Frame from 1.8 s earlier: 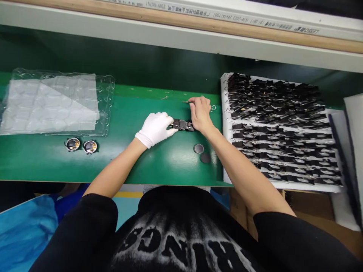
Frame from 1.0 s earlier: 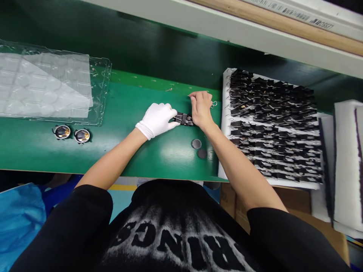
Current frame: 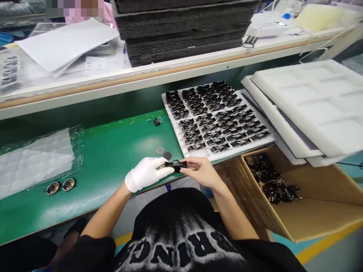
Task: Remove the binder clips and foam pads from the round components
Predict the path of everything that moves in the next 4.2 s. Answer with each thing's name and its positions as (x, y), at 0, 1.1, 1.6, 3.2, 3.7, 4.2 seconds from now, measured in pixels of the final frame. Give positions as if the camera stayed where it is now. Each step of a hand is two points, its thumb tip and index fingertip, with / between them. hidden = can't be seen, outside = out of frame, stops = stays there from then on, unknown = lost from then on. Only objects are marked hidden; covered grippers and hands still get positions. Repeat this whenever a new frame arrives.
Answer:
round component clamped with binder clips: (176, 165) (202, 155) hidden hidden hidden hidden
left hand: (172, 169)/(168, 169) (190, 164)/(188, 159) (164, 127)/(165, 128) (155, 147)/(157, 143) (156, 149)/(160, 144) (156, 146)/(159, 141)
right hand: (179, 170)/(178, 164) (210, 159)/(212, 151) (197, 168)/(198, 160) unknown

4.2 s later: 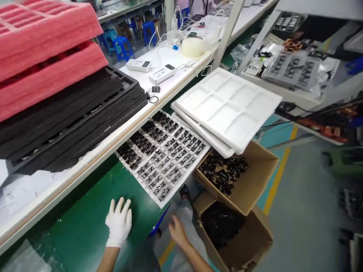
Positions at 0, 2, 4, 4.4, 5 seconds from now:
white foam tray full of clipped components: (162, 155) (164, 180) outside outside hidden
left hand: (129, 209)/(130, 200) (137, 215)/(135, 217) outside outside unknown
right hand: (170, 213)/(172, 209) (203, 158)/(203, 169) unknown

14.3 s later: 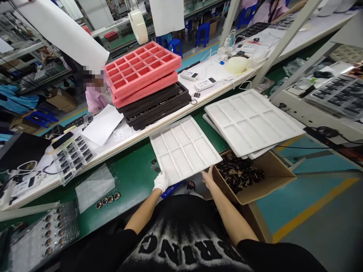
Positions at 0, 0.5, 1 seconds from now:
left hand: (166, 178)/(164, 170) (166, 176)/(162, 169) (183, 178)/(181, 172)
right hand: (201, 167)/(210, 164) (204, 202)/(205, 203) outside

